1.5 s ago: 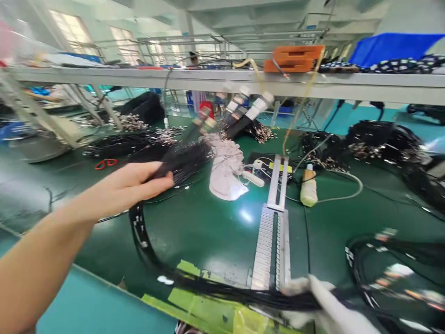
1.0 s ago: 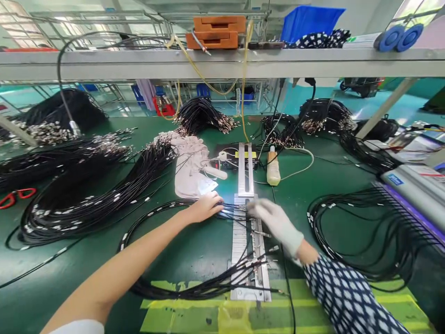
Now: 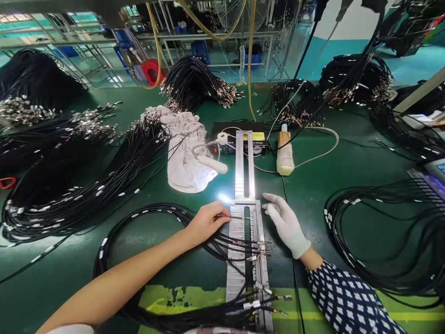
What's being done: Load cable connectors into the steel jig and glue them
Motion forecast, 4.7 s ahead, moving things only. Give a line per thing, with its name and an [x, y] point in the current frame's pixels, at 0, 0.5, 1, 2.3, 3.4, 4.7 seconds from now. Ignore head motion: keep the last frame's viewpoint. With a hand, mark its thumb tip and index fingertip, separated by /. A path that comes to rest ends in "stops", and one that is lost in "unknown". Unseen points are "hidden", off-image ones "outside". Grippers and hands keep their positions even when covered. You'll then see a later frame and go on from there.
looped bundle of black cables with metal connectors: [103, 255] [108, 250] [110, 247] [103, 261] stops
left hand: [229, 217]/[230, 219] [233, 212]/[237, 213] [234, 212]/[237, 214] [206, 232]/[200, 230] [226, 220]/[234, 217] [226, 224]/[233, 217]
right hand: [269, 204]/[265, 195] [267, 205]/[262, 198] [266, 206]/[261, 199] [264, 208]/[260, 202] [264, 207]/[259, 203] [264, 216]/[251, 217]

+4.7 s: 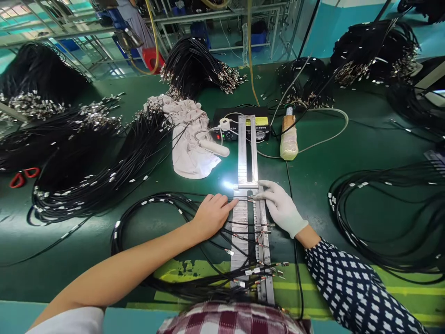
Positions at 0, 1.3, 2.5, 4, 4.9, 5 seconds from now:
looped bundle of black cables with metal connectors: [117, 237] [108, 249] [110, 243] [112, 242] [116, 238] [118, 236]
left hand: [229, 207]/[236, 200] [213, 217]/[218, 210] [225, 219]/[223, 222] [223, 215]/[233, 208] [240, 210]/[240, 210] [240, 209]/[242, 209]

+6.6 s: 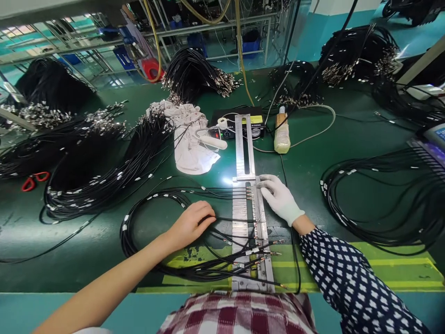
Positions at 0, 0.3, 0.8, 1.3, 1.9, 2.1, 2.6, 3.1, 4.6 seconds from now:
looped bundle of black cables with metal connectors: [127, 230] [126, 228] [129, 224] [130, 223] [125, 229] [126, 228] [127, 229] [125, 230] [119, 236]
left hand: [216, 218]/[217, 219] [238, 222]/[240, 220] [226, 203]/[230, 201] [225, 204]/[235, 202] [241, 206]/[251, 200] [238, 218]/[241, 214] [219, 225]/[222, 227] [185, 206]/[188, 205] [253, 219]/[255, 218]
right hand: [264, 188]/[257, 189] [264, 188]/[257, 189] [263, 187]/[257, 188] [264, 187]/[257, 188] [263, 193]/[258, 193] [265, 200]/[259, 199] [265, 200]/[259, 200] [265, 199]/[259, 199] [266, 210]/[267, 218]

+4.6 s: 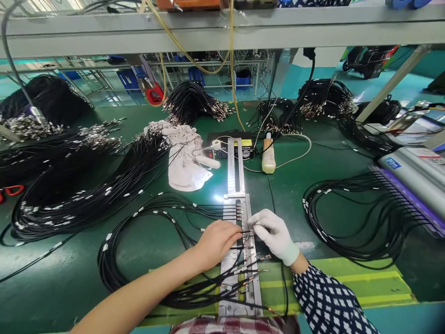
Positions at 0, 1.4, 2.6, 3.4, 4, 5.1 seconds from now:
looped bundle of black cables with metal connectors: [106, 252] [113, 247] [122, 239] [114, 247] [117, 245] [108, 253]
left hand: [241, 235]/[243, 234] [221, 223]/[220, 225] [219, 224]/[228, 222] [229, 253]/[227, 255] [221, 227]/[226, 227] [209, 236]/[220, 228]
right hand: [253, 225]/[254, 234] [254, 213]/[249, 214] [253, 214]/[249, 214] [253, 214]/[249, 213] [253, 214]/[249, 213] [244, 212]/[242, 206]

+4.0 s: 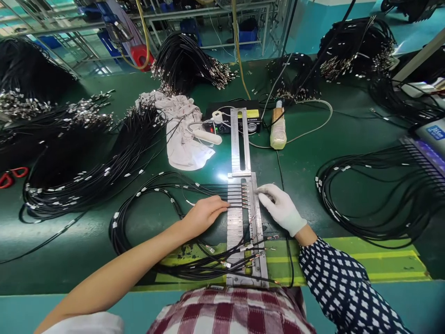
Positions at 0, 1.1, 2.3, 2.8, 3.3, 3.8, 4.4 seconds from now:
looped bundle of black cables with metal connectors: [117, 227] [108, 235] [108, 230] [117, 220] [119, 219] [119, 223] [113, 226]
left hand: [225, 207]/[231, 207] [214, 216]/[225, 208] [232, 203]/[236, 204] [229, 201]/[235, 201] [231, 202]/[236, 201] [223, 210]/[233, 202] [223, 211]/[227, 212]
right hand: [260, 194]/[255, 194] [250, 192]/[248, 185] [259, 232]/[255, 231] [264, 178]/[260, 180] stops

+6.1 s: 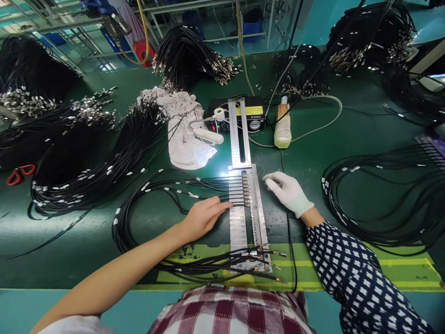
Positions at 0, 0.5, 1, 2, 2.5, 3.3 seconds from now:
looped bundle of black cables with metal connectors: [120, 223] [120, 222] [108, 231] [109, 233] [106, 217] [109, 212]
left hand: [222, 210]/[232, 204] [220, 210]/[232, 206] [241, 251]/[243, 227] [214, 261]/[215, 256] [191, 236]/[196, 233] [159, 236]/[161, 233]
right hand: [267, 180]/[263, 181] [267, 180]/[263, 181] [256, 185]/[259, 176] [256, 180]/[257, 171] stops

